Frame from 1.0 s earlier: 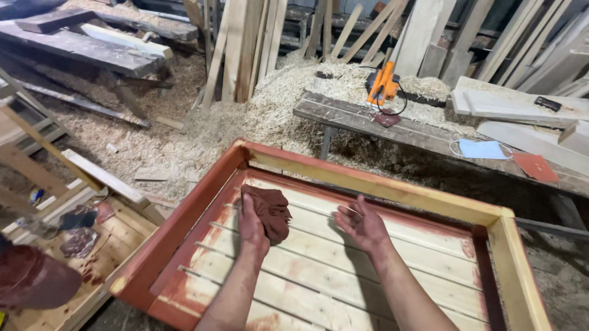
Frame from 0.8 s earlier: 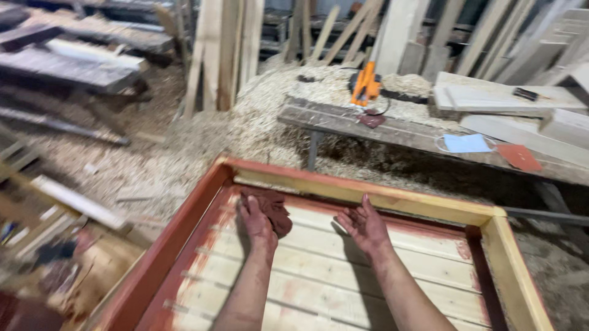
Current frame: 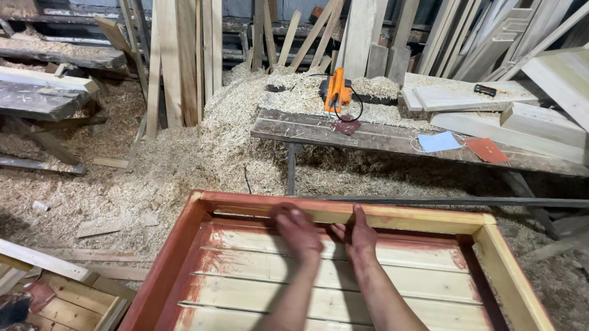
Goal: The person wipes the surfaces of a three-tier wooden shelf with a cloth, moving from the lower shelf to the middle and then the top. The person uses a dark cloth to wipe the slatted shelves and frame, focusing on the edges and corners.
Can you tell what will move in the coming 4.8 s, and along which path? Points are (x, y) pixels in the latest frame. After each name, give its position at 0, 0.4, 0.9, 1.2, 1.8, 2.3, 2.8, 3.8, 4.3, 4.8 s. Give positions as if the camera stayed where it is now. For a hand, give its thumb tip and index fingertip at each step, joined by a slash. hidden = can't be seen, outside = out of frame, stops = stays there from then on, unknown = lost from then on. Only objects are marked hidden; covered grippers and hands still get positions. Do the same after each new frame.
dark red-brown cloth: (289, 221) (220, 222) (289, 226) (219, 221) (335, 213) (339, 231) (215, 217) (363, 231) (311, 217) (404, 231)
left hand: (286, 209)/(288, 211) (204, 203)/(219, 202) (276, 212)/(277, 216) (207, 202)/(211, 211) (338, 197)/(317, 202) (330, 212)/(321, 223) (198, 198)/(185, 209) (362, 249)/(382, 240) (302, 239)/(325, 231) (409, 252)/(429, 240)
right hand: (358, 206)/(350, 213) (357, 206)/(349, 211) (358, 206)/(350, 209) (356, 207)/(352, 212) (418, 211)/(409, 211) (435, 205)/(429, 211) (437, 207)/(427, 212) (447, 228)/(454, 234) (475, 266)/(495, 261) (484, 268)/(503, 257)

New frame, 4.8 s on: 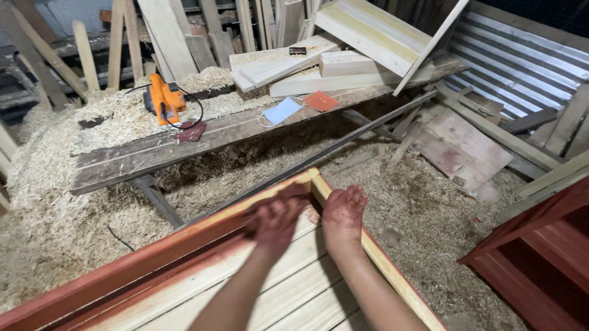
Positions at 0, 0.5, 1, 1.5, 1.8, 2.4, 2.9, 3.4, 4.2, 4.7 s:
dark red-brown cloth: (276, 208) (205, 245) (289, 202) (293, 204) (288, 209) (288, 204) (289, 208) (290, 197) (95, 302) (235, 223)
left hand: (289, 223)/(297, 204) (220, 257)/(233, 238) (301, 213)/(308, 189) (303, 203)/(304, 182) (306, 214)/(306, 192) (297, 222)/(301, 191) (310, 211)/(308, 196) (308, 222)/(311, 207) (115, 318)/(133, 291) (249, 229)/(251, 207)
right hand: (339, 206)/(347, 189) (337, 205)/(341, 182) (334, 205)/(340, 185) (334, 206)/(339, 189) (334, 205)/(340, 188) (336, 203)/(340, 185) (336, 201)/(342, 184) (339, 201)/(343, 182) (341, 193)/(345, 176) (337, 196)/(341, 179)

